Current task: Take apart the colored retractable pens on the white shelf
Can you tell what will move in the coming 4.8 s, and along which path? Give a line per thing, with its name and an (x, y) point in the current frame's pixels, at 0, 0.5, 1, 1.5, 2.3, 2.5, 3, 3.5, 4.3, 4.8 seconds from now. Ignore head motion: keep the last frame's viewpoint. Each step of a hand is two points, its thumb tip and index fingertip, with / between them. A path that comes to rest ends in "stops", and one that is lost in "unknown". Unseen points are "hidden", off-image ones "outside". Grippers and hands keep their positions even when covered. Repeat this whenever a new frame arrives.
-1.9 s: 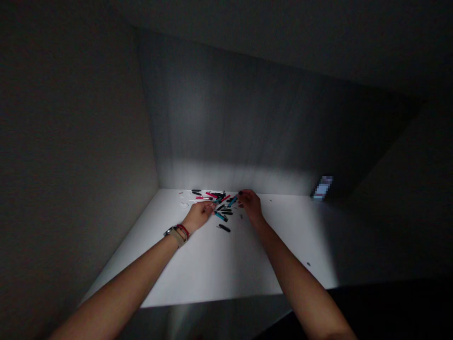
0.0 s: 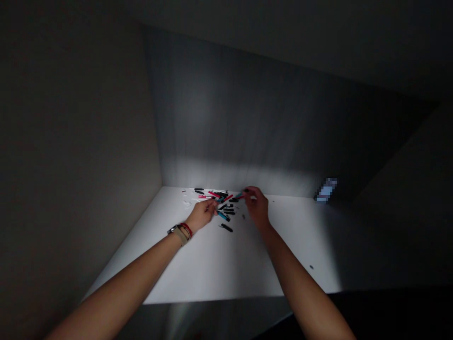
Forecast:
turquoise retractable pen: (239, 195) (223, 201) (218, 201) (215, 200) (205, 199) (211, 207) (207, 206) (208, 200) (216, 206) (217, 208)
left hand: (217, 203)/(218, 211) (217, 208)/(220, 207) (210, 208)/(214, 205) (215, 203)/(217, 201) (205, 201)/(208, 200) (214, 212)/(210, 210) (209, 208)/(208, 205) (216, 200)/(214, 203) (219, 207)/(217, 212) (221, 210)/(221, 213)
right hand: (243, 194)/(246, 189) (229, 206)/(227, 201) (228, 207)/(225, 202) (226, 207)/(225, 203) (219, 215)/(217, 213) (224, 213)/(223, 212) (225, 210)/(223, 210) (224, 202)/(223, 212) (232, 196)/(228, 202) (223, 204)/(222, 210)

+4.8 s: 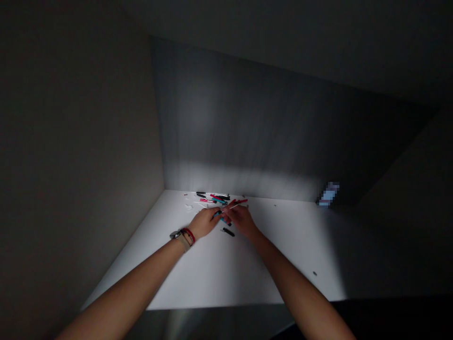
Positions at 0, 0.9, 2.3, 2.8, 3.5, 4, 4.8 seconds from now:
black pen grip section: (229, 232) (229, 232) (229, 232) (228, 232) (220, 217) (216, 208) (214, 207)
left hand: (223, 214)/(223, 217) (219, 203)/(218, 217) (206, 211)/(212, 207) (223, 234)/(227, 223) (221, 218)/(221, 217) (213, 210)/(213, 208) (211, 209)/(211, 208)
right hand: (225, 208)/(224, 214) (223, 212)/(221, 211) (232, 206)/(232, 205) (235, 207)/(231, 206) (238, 206)/(236, 206) (238, 205)/(236, 207) (227, 210)/(226, 212)

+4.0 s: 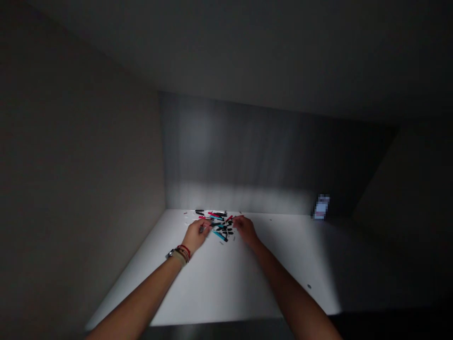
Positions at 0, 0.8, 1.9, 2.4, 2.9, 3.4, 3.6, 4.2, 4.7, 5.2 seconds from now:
black pen grip section: (214, 225) (211, 224) (203, 216) (202, 216) (204, 221) (205, 222) (202, 221) hidden hidden hidden
left hand: (211, 227)/(211, 225) (209, 226)/(209, 225) (204, 216)/(203, 213) (202, 215)/(203, 211) (204, 220)/(206, 214) (205, 220)/(207, 214) (203, 219)/(205, 213) (193, 219)/(194, 218) (221, 243)/(223, 243) (220, 242)/(220, 243)
right hand: (234, 220)/(232, 223) (224, 226)/(224, 228) (220, 223)/(218, 225) (206, 236)/(205, 239) (211, 238)/(209, 240) (223, 221)/(220, 217) (223, 219)/(222, 220) (218, 233)/(215, 232) (223, 221)/(221, 221) (228, 219)/(227, 221)

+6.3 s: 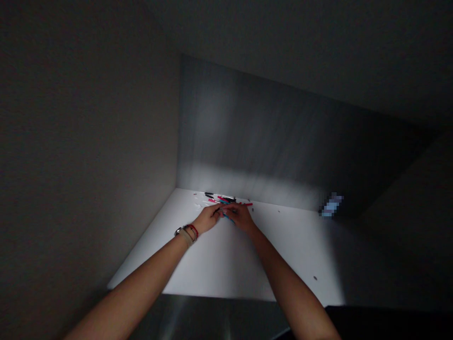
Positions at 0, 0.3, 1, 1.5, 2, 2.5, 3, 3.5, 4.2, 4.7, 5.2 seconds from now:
thin white ink refill: hidden hidden hidden hidden hidden (241, 195) (237, 199) (233, 202) (229, 205) (231, 204) (214, 197)
left hand: (221, 212)/(227, 208) (224, 215)/(229, 204) (227, 219)/(232, 207) (226, 214)/(228, 215) (224, 209)/(228, 204) (228, 217)/(230, 211) (227, 216)/(226, 214) (227, 215)/(227, 216) (229, 215)/(231, 211) (228, 213)/(229, 211) (215, 201)/(216, 200)
right hand: (223, 211)/(222, 211) (225, 209)/(223, 210) (226, 212)/(225, 213) (243, 202)/(239, 200) (236, 217)/(234, 214) (238, 201)/(237, 199) (231, 205)/(232, 206) (230, 207)/(231, 207) (229, 207)/(230, 207) (233, 203)/(231, 204) (237, 219)/(237, 220)

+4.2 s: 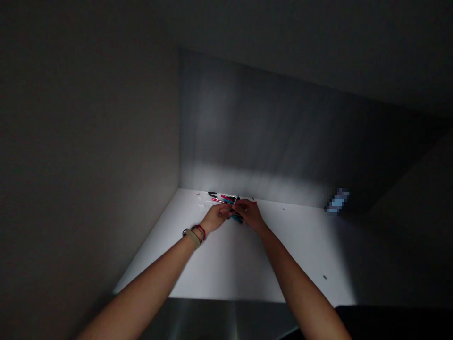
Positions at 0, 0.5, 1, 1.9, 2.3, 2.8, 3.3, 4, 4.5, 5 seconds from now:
black pen grip section: (229, 211) (230, 211) (216, 205) (198, 199) (195, 196) (181, 193) (196, 197) (208, 202) (218, 204) (220, 205)
thin white ink refill: (234, 203) (235, 202) (218, 195) (193, 189) (189, 185) (179, 184) (198, 190) (208, 193) (211, 196) (213, 200)
left hand: (233, 214)/(235, 209) (233, 212)/(233, 210) (219, 199)/(220, 198) (197, 192)/(199, 192) (192, 191)/(194, 189) (183, 189)/(185, 189) (209, 199)/(208, 198) (211, 200)/(212, 196) (222, 202)/(218, 199) (222, 204)/(219, 202)
right hand: (234, 206)/(234, 205) (237, 201)/(236, 202) (241, 217)/(242, 218) (235, 212)/(237, 215) (233, 213)/(235, 217) (234, 213)/(235, 217) (236, 212)/(235, 213) (249, 222)/(246, 220) (241, 222)/(240, 220) (243, 220)/(241, 220)

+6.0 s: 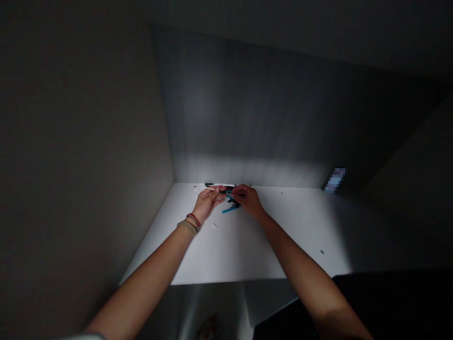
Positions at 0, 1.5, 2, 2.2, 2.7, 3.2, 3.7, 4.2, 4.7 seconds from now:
black pen grip section: (213, 192) (216, 192) (218, 195) (219, 195) (220, 198) (222, 201) stops
black pen barrel: (229, 194) (225, 191) (226, 195) (226, 195) (227, 198) (230, 200) (231, 201) (228, 203) (228, 203)
left hand: (220, 190)/(221, 189) (221, 190)/(225, 187) (223, 192)/(226, 190) (222, 192)/(226, 191) (224, 195)/(227, 194) (227, 199)/(229, 196) (222, 198)/(222, 195) stops
right hand: (231, 195)/(233, 193) (229, 194)/(229, 193) (230, 191)/(229, 199) (227, 196)/(229, 198) (230, 194)/(231, 203) (235, 195)/(234, 208) (237, 198)/(236, 204) (229, 209)/(231, 205) (227, 209)/(229, 206)

